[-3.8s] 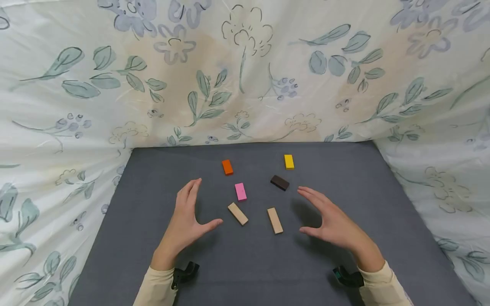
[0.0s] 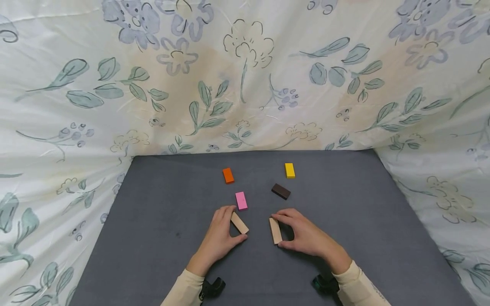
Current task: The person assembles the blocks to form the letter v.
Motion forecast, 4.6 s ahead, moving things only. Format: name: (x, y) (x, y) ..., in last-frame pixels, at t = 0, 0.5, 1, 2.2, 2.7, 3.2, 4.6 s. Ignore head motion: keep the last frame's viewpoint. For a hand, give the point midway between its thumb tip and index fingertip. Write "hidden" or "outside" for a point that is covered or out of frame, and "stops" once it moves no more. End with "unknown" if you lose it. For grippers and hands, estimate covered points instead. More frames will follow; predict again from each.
light wooden block: (240, 223) (241, 223) (245, 222) (249, 218) stops
light wooden block: (276, 230) (276, 230) (275, 225) (270, 218) stops
left hand: (243, 222) (244, 222) (248, 222) (253, 218) stops
right hand: (276, 231) (276, 231) (275, 228) (272, 220) stops

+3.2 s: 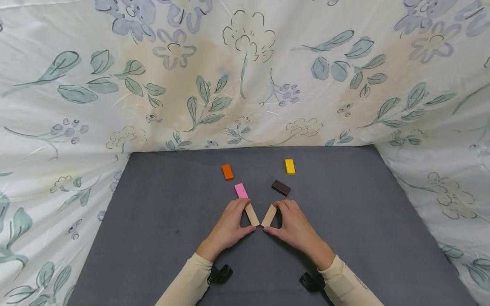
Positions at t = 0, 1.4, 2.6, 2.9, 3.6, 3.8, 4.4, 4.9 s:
left hand: (254, 215) (256, 216) (273, 239) (274, 239) unknown
right hand: (271, 219) (270, 218) (275, 217) (279, 210) (290, 187) (288, 186) stops

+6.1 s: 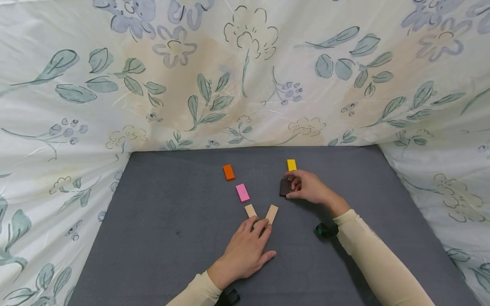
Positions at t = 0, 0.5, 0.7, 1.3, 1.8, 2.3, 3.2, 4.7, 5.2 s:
dark brown block: (285, 188) (284, 187) (284, 189) (282, 191) (280, 194) stops
right hand: (288, 188) (288, 189) (288, 190) (286, 193) (284, 196) (281, 199) (280, 200) (283, 191) (292, 181)

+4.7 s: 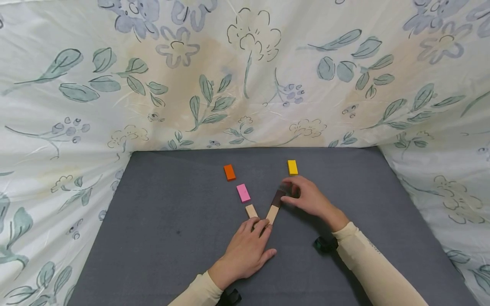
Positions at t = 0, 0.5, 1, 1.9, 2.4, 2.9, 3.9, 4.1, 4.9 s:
right hand: (283, 191) (293, 182) (298, 174) (298, 168) (298, 167) (296, 166) (296, 167) (296, 167) (297, 171)

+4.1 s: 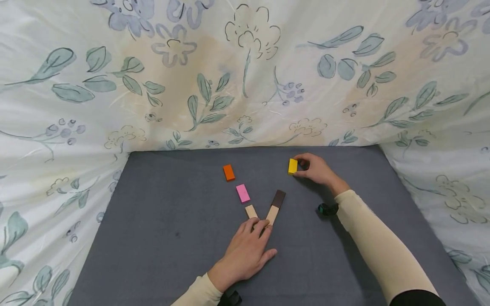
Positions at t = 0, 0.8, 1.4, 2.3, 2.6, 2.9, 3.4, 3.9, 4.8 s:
yellow block: (292, 166) (292, 171) (289, 174) (288, 177) (287, 179) (286, 181) stops
right hand: (296, 167) (297, 171) (294, 175) (293, 179) (291, 180) (290, 182) stops

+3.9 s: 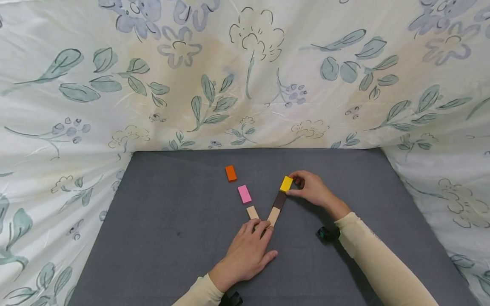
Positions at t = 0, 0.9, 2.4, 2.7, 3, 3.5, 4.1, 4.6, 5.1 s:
left hand: (277, 242) (278, 243) (276, 227) (267, 215) (246, 199) (237, 194) (236, 189) (238, 186) (240, 187)
right hand: (290, 186) (290, 185) (297, 178) (297, 180) (295, 185) (283, 207) (264, 237) stops

